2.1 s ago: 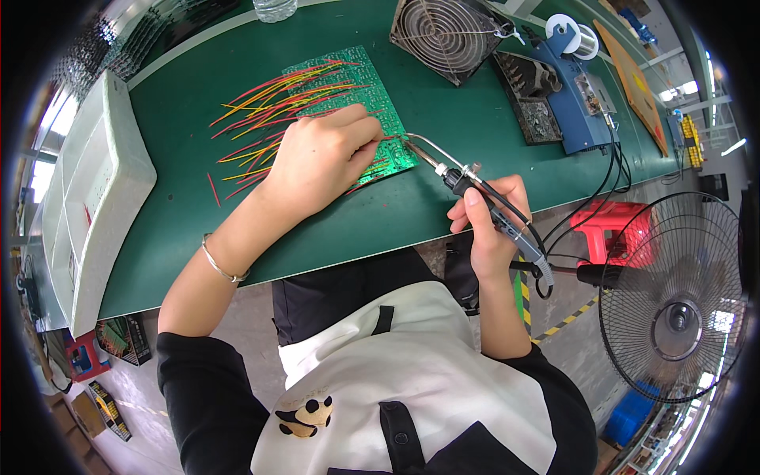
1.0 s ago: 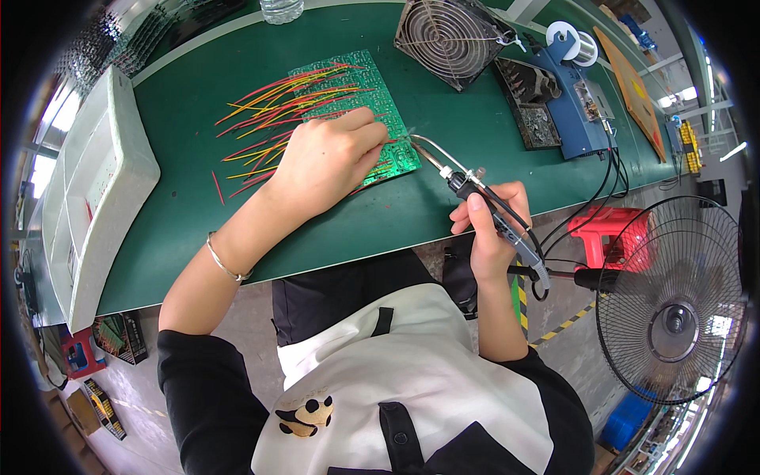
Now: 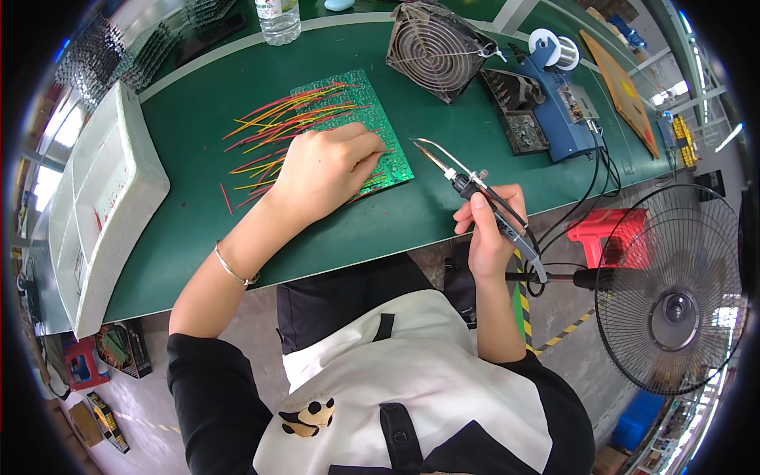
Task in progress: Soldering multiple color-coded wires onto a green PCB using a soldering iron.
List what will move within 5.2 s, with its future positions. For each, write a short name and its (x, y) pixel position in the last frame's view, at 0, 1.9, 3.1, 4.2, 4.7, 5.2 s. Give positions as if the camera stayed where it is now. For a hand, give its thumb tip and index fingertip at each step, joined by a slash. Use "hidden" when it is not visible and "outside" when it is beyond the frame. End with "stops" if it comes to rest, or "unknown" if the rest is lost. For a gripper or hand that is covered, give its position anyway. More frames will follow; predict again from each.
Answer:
soldering iron with solder feed tube: (481, 202) hidden (476, 183) (467, 188) stops
green PCB with red and yellow wires: (349, 126) (349, 126) (328, 109) stops

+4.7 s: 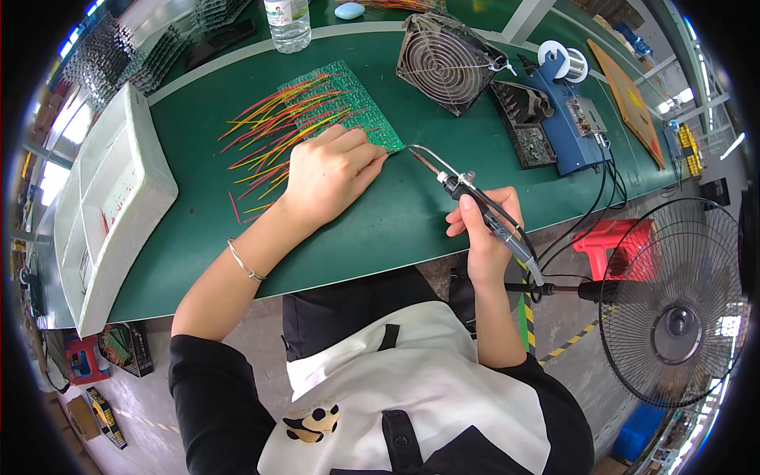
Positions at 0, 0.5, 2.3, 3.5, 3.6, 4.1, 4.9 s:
soldering iron with solder feed tube: (476, 203) (473, 204) (468, 206) (481, 203) (483, 203) (486, 195) (495, 194)
green PCB with red and yellow wires: (340, 120) (340, 120) (340, 120) (337, 119) (338, 122) (353, 150) (354, 153)
right hand: (464, 198)/(477, 202) (461, 199)/(474, 202) (454, 198)/(467, 200) (468, 195)/(481, 196) (469, 196)/(482, 197) (479, 188)/(486, 191) (490, 183)/(491, 187)

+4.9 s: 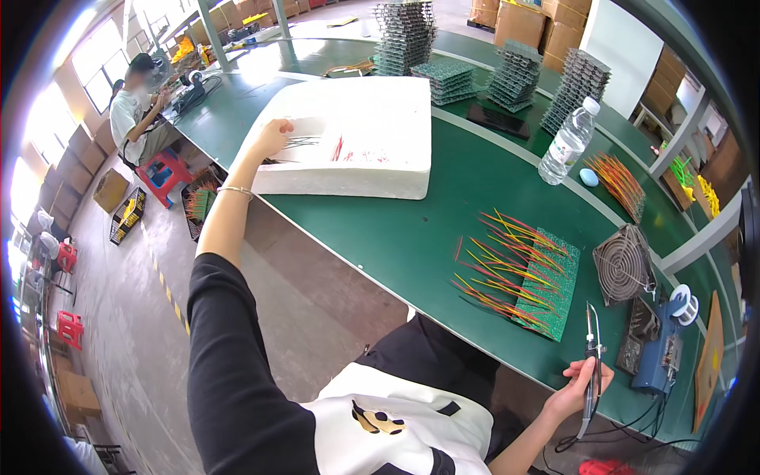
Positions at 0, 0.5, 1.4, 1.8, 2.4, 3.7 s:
bunch of thin black wires: (299, 141) (303, 140) (295, 130) (294, 132) (293, 126) hidden
left hand: (287, 139)/(292, 133) (299, 142)/(298, 142) (297, 127)/(299, 128) (299, 127)/(299, 129) (299, 124)/(302, 122) (440, 129)/(436, 138)

